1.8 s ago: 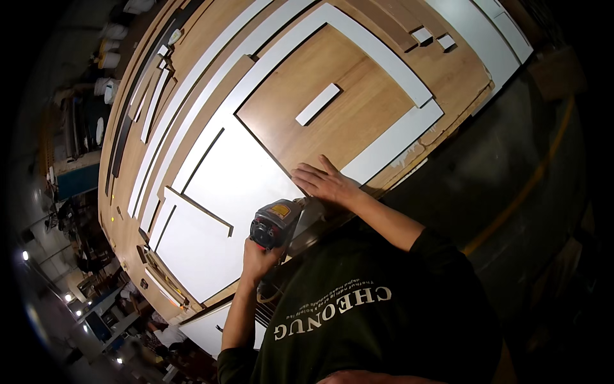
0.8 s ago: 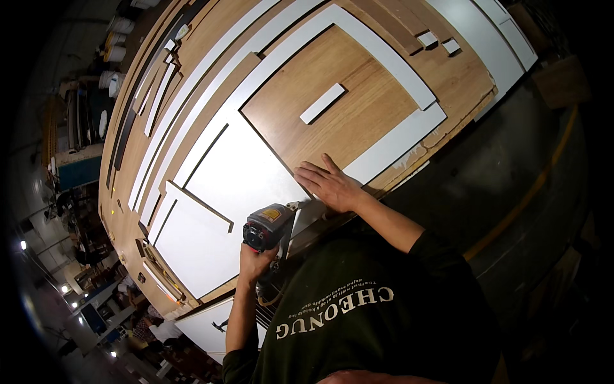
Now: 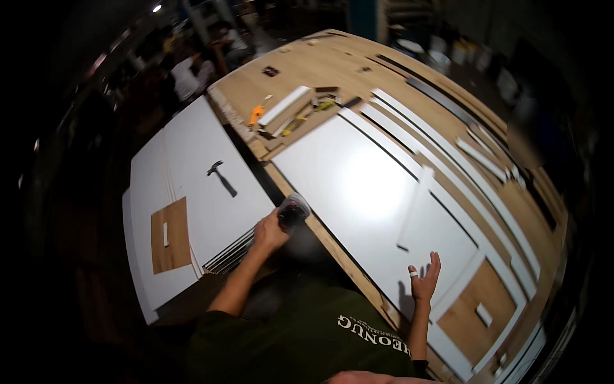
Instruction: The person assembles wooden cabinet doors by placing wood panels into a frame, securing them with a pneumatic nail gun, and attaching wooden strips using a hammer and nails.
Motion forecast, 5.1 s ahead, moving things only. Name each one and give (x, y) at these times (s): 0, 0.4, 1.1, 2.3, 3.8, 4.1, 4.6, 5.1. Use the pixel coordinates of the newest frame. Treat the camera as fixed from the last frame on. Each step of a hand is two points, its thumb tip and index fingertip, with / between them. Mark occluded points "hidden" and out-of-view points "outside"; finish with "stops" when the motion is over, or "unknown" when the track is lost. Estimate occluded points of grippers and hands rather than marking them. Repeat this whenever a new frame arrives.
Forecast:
grey pneumatic nail gun: (292, 213) (208, 208) stops
wooden panel with white handle: (170, 235) (170, 235) (175, 229) (360, 193) (376, 196) stops
short white wooden strip: (415, 208) (412, 201) (373, 198) (415, 240) (426, 269) (423, 257) stops
short white wooden strip: (284, 106) (284, 106) (284, 106) (284, 106) (284, 106) (291, 104) (318, 135) (321, 136)
left hand: (293, 226)/(283, 213) (224, 212)/(209, 206) (178, 234)/(168, 234) (360, 203)/(364, 187) (307, 133)/(301, 122) (282, 129)/(280, 118) (306, 165)/(302, 154) (306, 165)/(305, 154)
right hand: (412, 268)/(435, 254) (402, 237)/(417, 224) (368, 237)/(382, 227) (386, 269)/(402, 266) (408, 303)/(425, 296) (382, 255)/(396, 245) (321, 159)/(338, 146) (320, 154)/(335, 142)

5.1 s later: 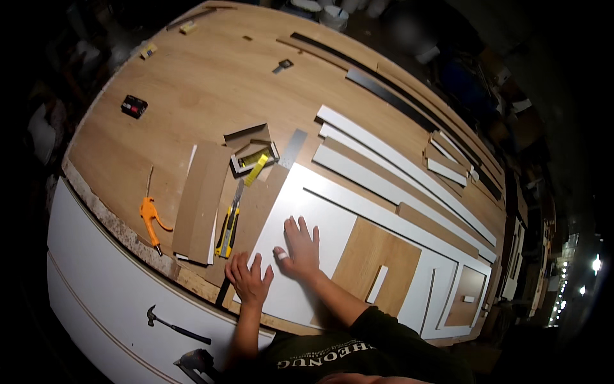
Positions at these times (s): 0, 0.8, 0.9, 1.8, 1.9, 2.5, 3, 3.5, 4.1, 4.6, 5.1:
grey pneumatic nail gun: (197, 366) (200, 361) (197, 356) (295, 183) (297, 178) (307, 177) (311, 178) (302, 205) (311, 208) (290, 260) (289, 263)
left hand: (265, 264)/(256, 253) (220, 356)/(192, 358) (210, 355)/(187, 354) (273, 192)/(268, 191) (275, 187)/(271, 186) (278, 182)/(274, 182) (277, 182)/(272, 185) (259, 210)/(256, 209) (260, 214)/(254, 217) (239, 265)/(237, 262) (237, 270)/(233, 267)
right hand: (277, 246)/(288, 217) (272, 234)/(290, 202) (269, 235)/(288, 202) (266, 239)/(283, 207) (266, 239)/(281, 207) (271, 241)/(280, 207) (273, 243)/(281, 207) (278, 243)/(282, 205) (282, 239)/(281, 204) (265, 244)/(281, 204) unknown

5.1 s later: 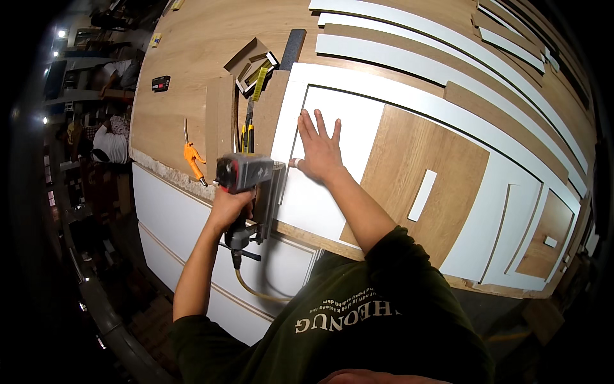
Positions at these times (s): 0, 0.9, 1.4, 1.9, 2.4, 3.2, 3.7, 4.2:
grey pneumatic nail gun: (247, 183) (250, 220) (238, 276) (264, 282) (264, 293) stops
wooden panel with white handle: (419, 192) (419, 192) (419, 192) (418, 197) (385, 208) (374, 181) (365, 159) (367, 159)
left hand: (253, 193)/(253, 190) (253, 228)/(251, 228) (248, 275)/(244, 275) (276, 285)/(262, 281) (271, 262)/(264, 262) (304, 263)/(299, 258) (332, 251)/(328, 244) (389, 198)/(384, 173)

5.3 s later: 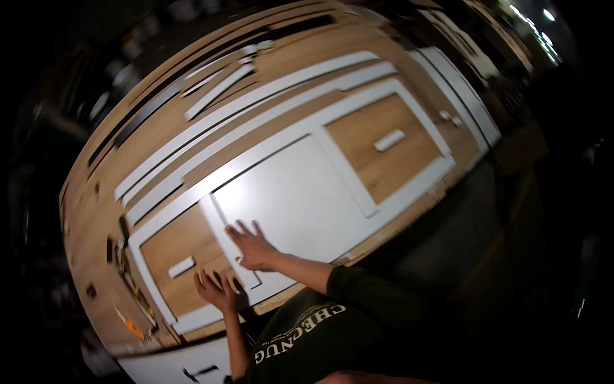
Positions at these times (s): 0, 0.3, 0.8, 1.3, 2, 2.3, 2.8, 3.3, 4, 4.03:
left hand: (223, 277)/(204, 268) (261, 291)/(236, 274) (255, 294)/(229, 274) (256, 293)/(224, 274) (254, 281)/(228, 265) (253, 280)/(232, 267) (254, 282)/(231, 267) (255, 290)/(234, 278) (231, 231)/(215, 215) (232, 231)/(216, 215)
right hand: (238, 259)/(229, 228) (241, 260)/(227, 226) (246, 264)/(230, 229) (265, 290)/(248, 257) (259, 279)/(248, 258) (260, 281)/(250, 267) (268, 295)/(252, 272) (270, 303)/(256, 279) stops

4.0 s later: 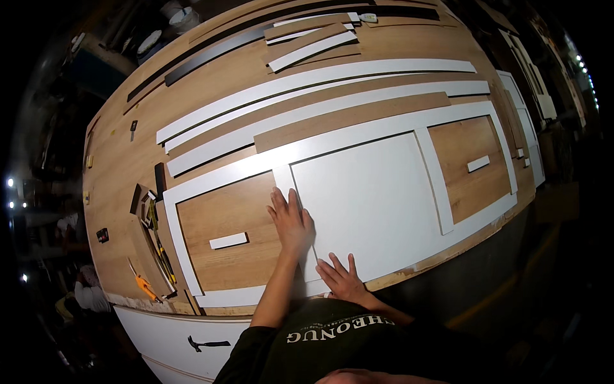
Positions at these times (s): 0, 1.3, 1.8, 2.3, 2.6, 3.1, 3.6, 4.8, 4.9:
grey pneumatic nail gun: hidden (248, 364) (231, 362) (256, 210) (271, 170) (273, 166) (271, 167) (263, 163) (266, 160)
left hand: (304, 211)/(292, 190) (252, 355)/(236, 367) (222, 357)/(222, 356) (238, 223)/(235, 218) (257, 181)/(251, 181) (258, 181)/(254, 181) (258, 182)/(256, 181) (253, 177)/(249, 181) (256, 175)/(252, 177)
right hand: (323, 293)/(320, 266) (326, 282)/(322, 254) (323, 289)/(318, 260) (322, 293)/(316, 266) stops

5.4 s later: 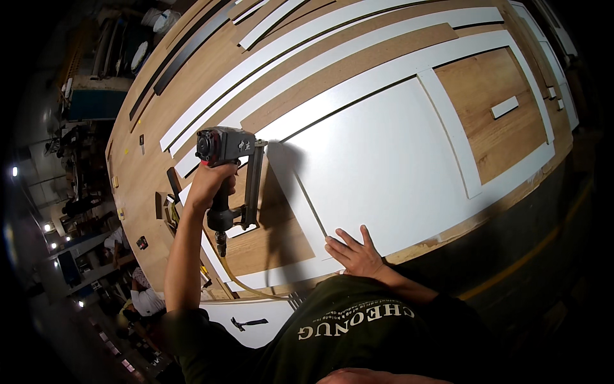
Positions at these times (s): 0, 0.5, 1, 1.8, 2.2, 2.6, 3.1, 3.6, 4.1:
grey pneumatic nail gun: (228, 159) (227, 163) (200, 180) (198, 185) (180, 199) (180, 204) (198, 247) (299, 313) (274, 284)
left hand: (235, 168)/(233, 170) (233, 172)/(232, 173) (207, 185)/(206, 187) (207, 189)/(205, 193) (185, 203)/(185, 204) (186, 206)/(186, 207) (205, 250)/(204, 248) (312, 322)/(301, 311) (282, 292)/(278, 285)

